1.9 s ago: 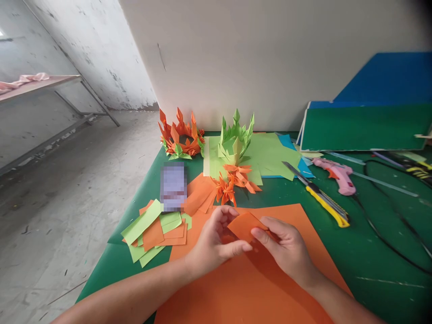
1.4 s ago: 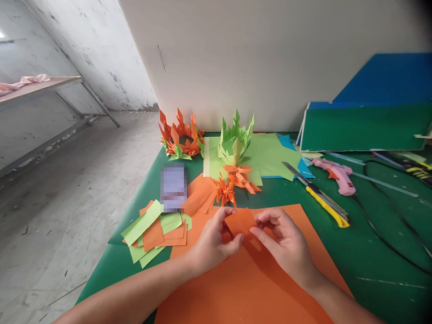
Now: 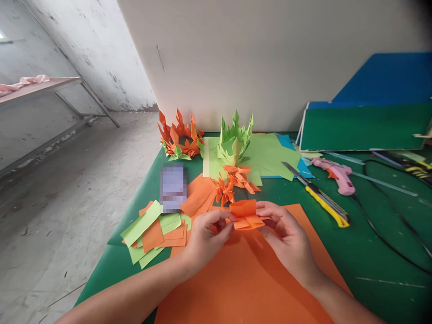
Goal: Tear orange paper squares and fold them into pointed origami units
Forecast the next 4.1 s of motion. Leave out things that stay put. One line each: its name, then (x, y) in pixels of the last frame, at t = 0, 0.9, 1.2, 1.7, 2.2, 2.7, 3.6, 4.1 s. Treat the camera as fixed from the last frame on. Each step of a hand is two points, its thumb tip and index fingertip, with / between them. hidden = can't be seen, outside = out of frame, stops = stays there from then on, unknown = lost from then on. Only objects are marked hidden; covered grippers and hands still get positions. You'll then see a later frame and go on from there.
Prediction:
small folded orange paper: (246, 216) (249, 225) (248, 225) (245, 215) (244, 217) (245, 220) (241, 225) (242, 231)
left hand: (228, 224)/(233, 225) (240, 230)/(240, 229) (239, 229)/(238, 235) (240, 227)/(238, 222) (236, 223)/(233, 220) (236, 224)/(234, 223) (242, 226)/(235, 221) (244, 230)/(234, 224)
right hand: (259, 222)/(259, 216) (252, 229)/(247, 226) (250, 227)/(246, 229) (250, 223)/(261, 227) (249, 223)/(252, 218) (250, 221)/(253, 228) (247, 226)/(250, 233) (243, 235)/(245, 221)

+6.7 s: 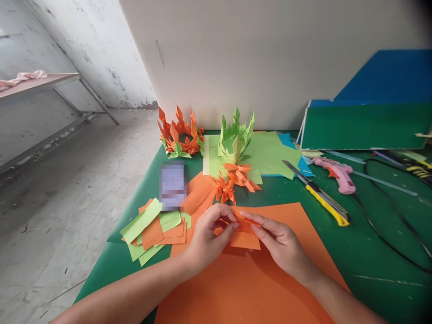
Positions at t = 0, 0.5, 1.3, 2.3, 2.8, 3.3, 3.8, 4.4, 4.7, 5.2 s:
small folded orange paper: (246, 230) (247, 241) (243, 230) (242, 230) (242, 230) (242, 236) (243, 247) (239, 232) (240, 232) (236, 234)
left hand: (234, 223)/(233, 225) (232, 227)/(232, 233) (239, 228)/(235, 222) (238, 226)/(233, 221) (239, 228)/(234, 224) (239, 227)/(233, 221) (248, 238)/(237, 226) (239, 232)/(232, 228) stops
right hand: (252, 226)/(240, 214) (254, 232)/(242, 233) (249, 224)/(243, 227) (248, 226)/(247, 235) (246, 225)/(248, 236) (252, 234)/(251, 234) (252, 248)/(263, 251) (247, 233)/(248, 234) (248, 231)/(251, 233) (247, 232)/(251, 240)

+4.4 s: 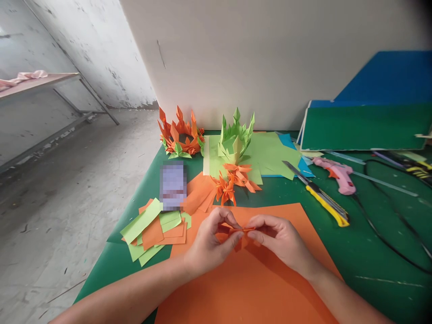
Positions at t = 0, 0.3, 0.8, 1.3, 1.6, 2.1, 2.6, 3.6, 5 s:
left hand: (239, 232)/(233, 229) (240, 231)/(234, 228) (238, 233)/(237, 230) (242, 229)/(230, 222) (242, 231)/(232, 225) (237, 220)/(226, 217) (234, 226)/(232, 220) (242, 227)/(233, 231) (236, 219)/(237, 217)
right hand: (247, 233)/(248, 234) (248, 231)/(251, 234) (247, 232)/(251, 240) (248, 229)/(250, 235) (248, 230)/(251, 237) (243, 234)/(246, 235) (248, 228)/(252, 237) (248, 227)/(247, 237) (253, 225)/(243, 222)

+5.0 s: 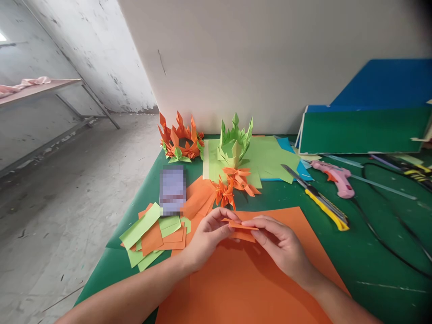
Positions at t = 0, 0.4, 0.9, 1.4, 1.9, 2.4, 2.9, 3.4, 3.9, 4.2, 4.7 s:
small folded orange paper: (242, 229) (246, 227) (246, 227) (246, 226) (243, 228) (243, 234) (244, 235) (244, 236) (243, 236) (244, 238) (245, 240)
left hand: (236, 224)/(236, 222) (242, 233)/(233, 222) (238, 227)/(239, 219) (233, 232)/(230, 233) (233, 225)/(230, 216) (235, 231)/(233, 220) (233, 228)/(230, 218) (233, 228)/(230, 218) (231, 227)/(230, 217) (235, 230)/(232, 221) (238, 233)/(235, 226)
right hand: (253, 230)/(243, 227) (256, 222)/(253, 209) (251, 228)/(247, 210) (260, 224)/(254, 207) (256, 234)/(247, 226) (253, 233)/(247, 230) (254, 238)/(246, 231) (252, 235)/(248, 231) (252, 235)/(247, 231) (251, 230)/(249, 232) (252, 229)/(253, 233)

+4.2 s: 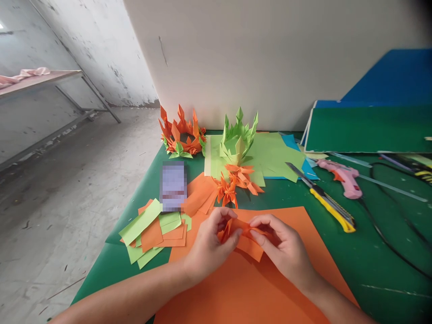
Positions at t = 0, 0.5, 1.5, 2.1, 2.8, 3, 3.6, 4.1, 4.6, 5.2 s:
small folded orange paper: (246, 238) (247, 240) (246, 238) (247, 240) (238, 223) stops
left hand: (237, 228)/(234, 220) (240, 232)/(237, 225) (240, 237)/(234, 226) (240, 236)/(232, 225) (228, 214)/(220, 208) (228, 214)/(220, 209) (237, 218)/(224, 211) (238, 218)/(225, 210) (240, 224)/(226, 211) (239, 224)/(226, 211)
right hand: (254, 230)/(252, 231) (254, 229)/(255, 233) (252, 237)/(254, 227) (256, 230)/(260, 226) (247, 234)/(251, 222) (252, 231)/(253, 228) (256, 233)/(248, 234) (254, 232)/(245, 235) stops

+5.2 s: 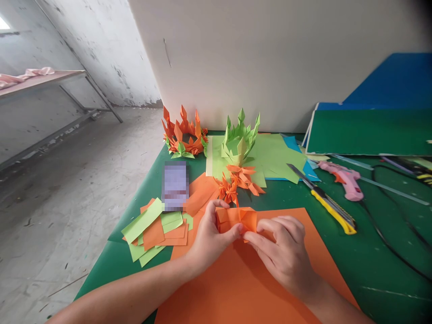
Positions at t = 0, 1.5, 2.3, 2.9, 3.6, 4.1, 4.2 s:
small folded orange paper: (239, 220) (242, 222) (247, 237) (248, 237) (249, 239) stops
left hand: (241, 224)/(228, 211) (242, 226)/(229, 213) (242, 234)/(236, 215) (242, 233)/(236, 217) (243, 236)/(238, 222) stops
right hand: (256, 232)/(246, 236) (255, 231)/(252, 238) (257, 230)/(253, 234) stops

